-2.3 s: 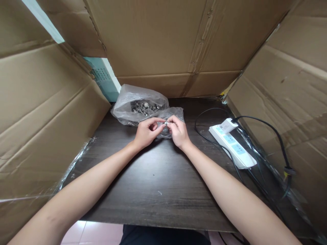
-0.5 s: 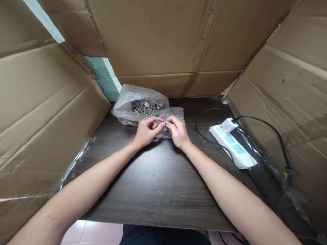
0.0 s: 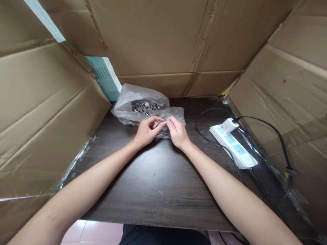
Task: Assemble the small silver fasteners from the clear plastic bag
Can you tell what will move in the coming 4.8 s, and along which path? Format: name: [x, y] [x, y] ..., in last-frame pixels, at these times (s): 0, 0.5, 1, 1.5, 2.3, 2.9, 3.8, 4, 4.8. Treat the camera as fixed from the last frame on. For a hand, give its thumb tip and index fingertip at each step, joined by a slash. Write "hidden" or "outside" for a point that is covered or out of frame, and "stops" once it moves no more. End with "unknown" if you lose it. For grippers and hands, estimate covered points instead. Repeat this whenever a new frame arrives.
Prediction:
left hand: [166, 123]/[164, 123] [165, 123]/[164, 122] [165, 122]/[166, 117] [133, 107]/[133, 105] [166, 131]/[168, 127] [165, 129]/[167, 125] [163, 122]/[162, 122] [161, 121]/[160, 121] [164, 120]/[162, 120]
right hand: [167, 121]/[167, 127] [167, 120]/[166, 127] [169, 120]/[168, 128] [176, 121]/[172, 124] [170, 124]/[168, 123] [170, 123]/[168, 124] [170, 125]/[167, 124] [168, 124]/[166, 123] [163, 124]/[161, 124]

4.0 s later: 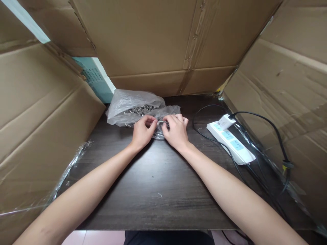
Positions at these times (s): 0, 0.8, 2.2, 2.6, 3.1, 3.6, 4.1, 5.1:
left hand: [157, 121]/[156, 122] [159, 120]/[158, 120] [159, 120]/[160, 119] [161, 123]/[160, 120] stops

